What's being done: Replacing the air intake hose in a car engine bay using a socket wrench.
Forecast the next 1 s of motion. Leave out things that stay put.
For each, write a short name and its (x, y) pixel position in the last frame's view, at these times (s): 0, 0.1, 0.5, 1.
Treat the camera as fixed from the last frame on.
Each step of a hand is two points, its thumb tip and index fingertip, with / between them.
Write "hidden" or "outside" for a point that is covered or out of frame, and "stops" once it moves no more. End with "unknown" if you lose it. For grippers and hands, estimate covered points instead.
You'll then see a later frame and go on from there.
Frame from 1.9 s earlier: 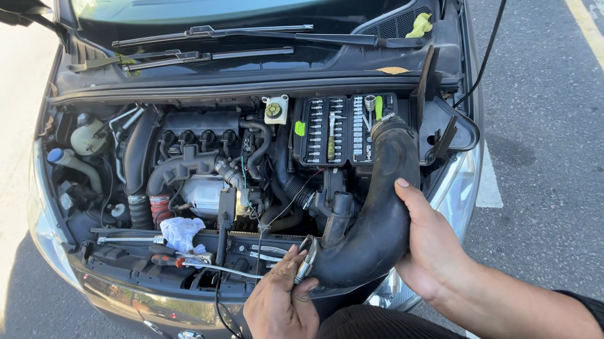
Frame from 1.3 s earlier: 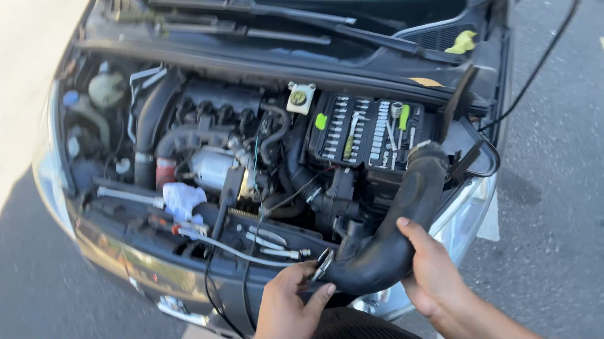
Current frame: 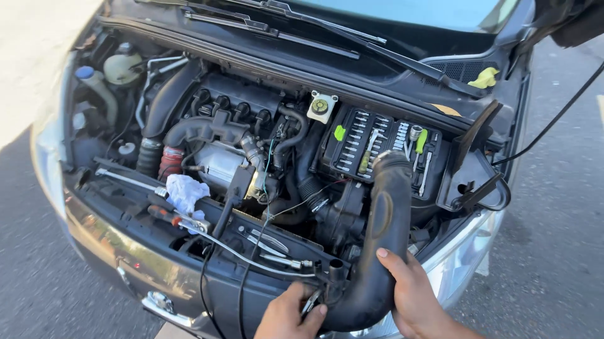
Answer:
black curved air intake hose: (385, 250) (376, 245) (341, 222) (355, 213)
left hand: (321, 305)/(311, 292) (311, 296)/(298, 267) (259, 271)/(267, 242) (278, 270)/(285, 245)
right hand: (384, 251)/(373, 243) (373, 249)/(365, 237) (332, 247)/(335, 228) (325, 241)/(346, 219)

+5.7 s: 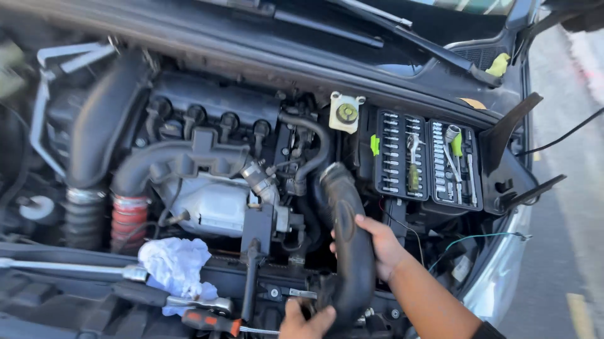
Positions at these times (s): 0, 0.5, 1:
black curved air intake hose: (353, 247) (336, 226) (344, 221)
right hand: (356, 216)/(335, 233) (341, 222)/(328, 224) (347, 211)/(339, 206)

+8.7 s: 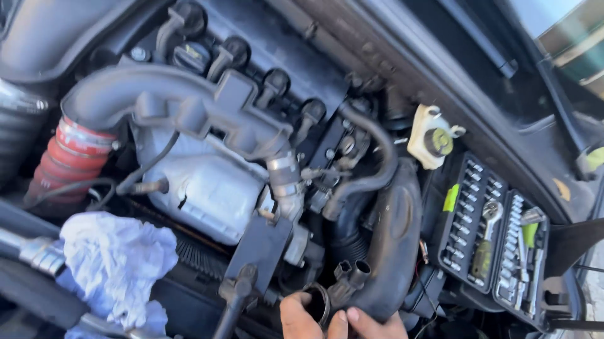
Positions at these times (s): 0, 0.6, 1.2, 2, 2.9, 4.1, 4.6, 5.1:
black curved air intake hose: (396, 240) (400, 223) (398, 201) (395, 199) (376, 202) (349, 208) (375, 190) (411, 165)
left hand: (341, 315)/(303, 294) (334, 307)/(312, 304) (341, 278)/(322, 275) (357, 300)/(331, 274) (253, 276)/(256, 242) (356, 197)/(344, 168) (372, 193)/(361, 149) (415, 191)/(415, 161)

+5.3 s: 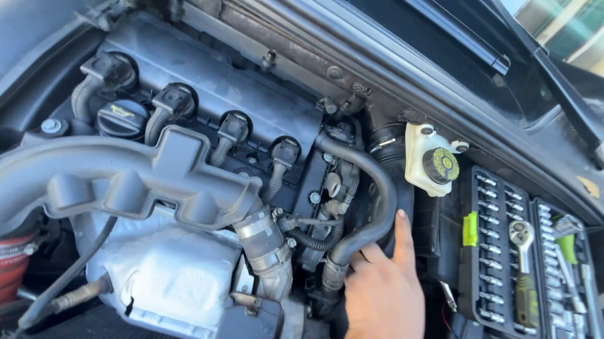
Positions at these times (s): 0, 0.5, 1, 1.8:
left hand: (396, 265)/(393, 211) (394, 258)/(393, 207) (388, 254)/(389, 204) (404, 296)/(402, 243)
right hand: (349, 276)/(345, 263) (345, 279)/(349, 269) (346, 279)/(344, 269) (346, 275)/(352, 233)

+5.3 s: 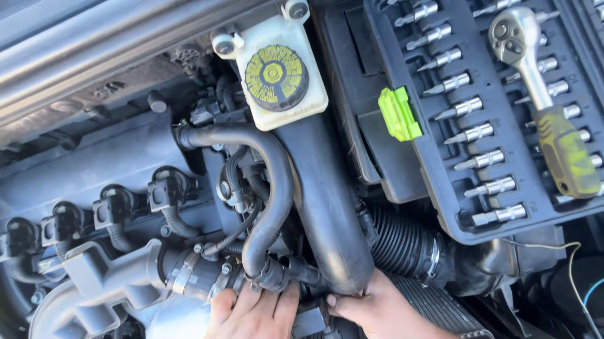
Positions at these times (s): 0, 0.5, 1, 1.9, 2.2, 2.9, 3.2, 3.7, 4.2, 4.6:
black curved air intake hose: (323, 188) (332, 178) (341, 184) (344, 170) (345, 183) (329, 177) (324, 188) (322, 186) (312, 194) (313, 197)
left hand: (284, 301)/(287, 276) (281, 284)/(282, 280) (285, 296)/(284, 287) (285, 286)/(288, 277) (291, 286)/(291, 284) (291, 312)/(288, 303) (295, 314)/(290, 309) (315, 333)/(286, 287) outside/(283, 290) outside/(283, 288)

